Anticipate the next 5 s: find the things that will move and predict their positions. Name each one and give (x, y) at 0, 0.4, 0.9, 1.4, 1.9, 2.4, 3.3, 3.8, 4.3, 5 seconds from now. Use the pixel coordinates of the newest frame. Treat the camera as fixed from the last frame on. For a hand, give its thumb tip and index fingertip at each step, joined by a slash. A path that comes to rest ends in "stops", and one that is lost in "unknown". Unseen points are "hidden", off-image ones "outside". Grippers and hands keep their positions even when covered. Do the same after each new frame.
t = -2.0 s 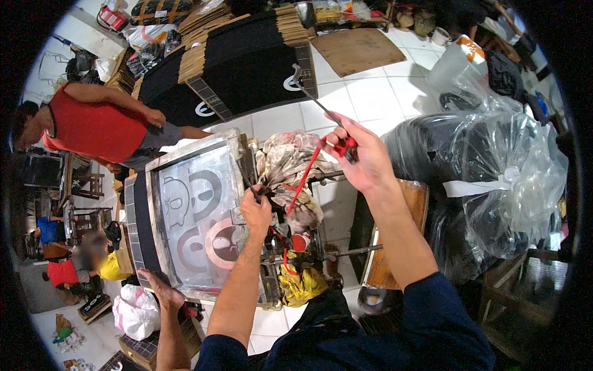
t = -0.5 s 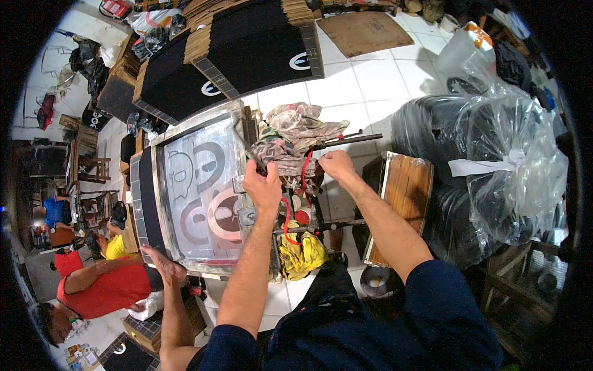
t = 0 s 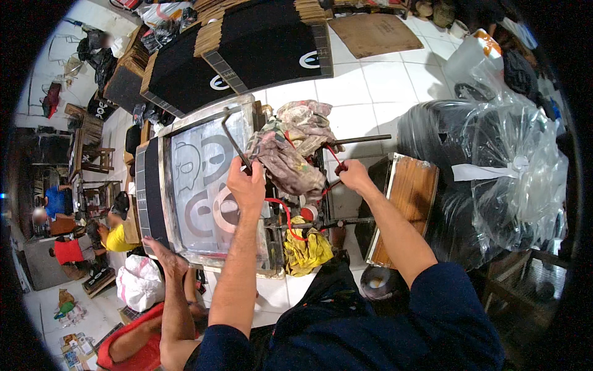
wooden screen-printing frame: (209, 187) (209, 187) (209, 187) (209, 187) (209, 187) (210, 200) (214, 181) (196, 194) (187, 198) (144, 197)
L-shaped hex key with red cord: (234, 144) (329, 203) (408, 156) hidden hidden hidden hidden hidden hidden hidden
left hand: (256, 161)/(252, 160) (333, 218)/(329, 206) (300, 209)/(298, 203) (238, 253)/(219, 256) (254, 256)/(221, 253) (238, 265)/(226, 254) (199, 316)/(201, 315) (161, 275)/(163, 274) (136, 225)/(139, 224) (150, 161)/(154, 157)
right hand: (337, 168)/(339, 166) (326, 193)/(317, 198) (401, 146)/(396, 151) (359, 171)/(361, 172) (328, 134)/(327, 123) (308, 169)/(303, 163) (182, 210)/(189, 196) (189, 213)/(191, 205) (184, 212)/(188, 214) (153, 222)/(150, 223)

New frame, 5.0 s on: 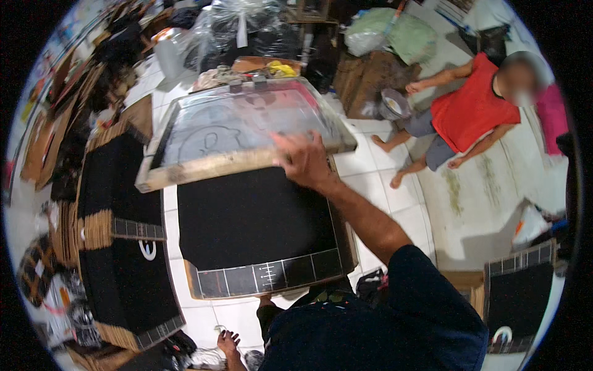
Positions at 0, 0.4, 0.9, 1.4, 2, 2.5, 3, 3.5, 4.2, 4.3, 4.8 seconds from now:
wooden screen-printing frame: (243, 130) (225, 66) (206, 42) (204, 42) (212, 41) (210, 48) (199, 46) (210, 46) (217, 42) (215, 44) (213, 45)
gridded board with black printed fabric: (258, 218) (258, 218) (258, 218) (258, 218) (258, 218) (258, 218) (258, 218) (258, 218) (258, 218) (258, 218) (250, 203)
left hand: (227, 331)/(223, 329) (191, 306)/(189, 305) (190, 302)/(188, 301) (163, 266)/(164, 267) (163, 257)/(164, 257) (73, 225)/(78, 229) (39, 222)/(37, 213) (158, 232)/(162, 237) (193, 280)/(198, 275) (199, 280)/(200, 277) (203, 277)/(186, 277)
right hand: (279, 158)/(275, 135) (271, 52)/(278, 32) (278, 16)/outside (255, 10)/outside (258, 12)/outside (253, 14)/outside (251, 10)/outside (252, 12)/outside (247, 8)/outside (241, 8)/outside (228, 5)/outside

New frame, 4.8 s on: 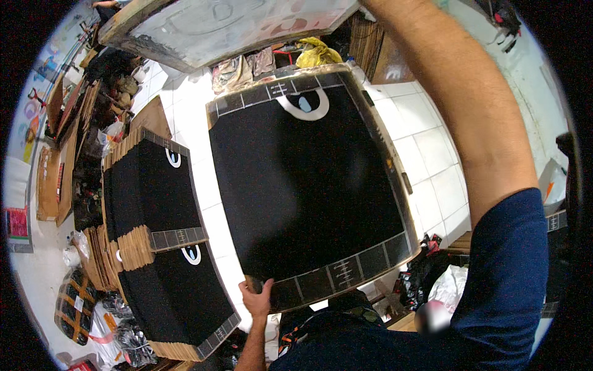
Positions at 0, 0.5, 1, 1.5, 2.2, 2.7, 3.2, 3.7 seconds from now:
wooden screen-printing frame: (236, 23) (230, 22) (231, 23) (246, 11) (294, 134) (297, 138) stops
gridded board with black printed fabric: (306, 190) (313, 186) (312, 179) (312, 177) (330, 231) (330, 231) (333, 236) (335, 246)
left hand: (271, 280)/(251, 283) (274, 280)/(253, 285) (270, 274)/(246, 281) (273, 269)/(250, 277) (230, 262)/(214, 269) (228, 244)/(216, 247) (241, 257)/(236, 254) (237, 279)/(229, 270)
right hand: outside outside outside outside (327, 193)/(330, 174) (327, 200)/(321, 179) (395, 135)/(385, 140) (388, 125)/(373, 125)

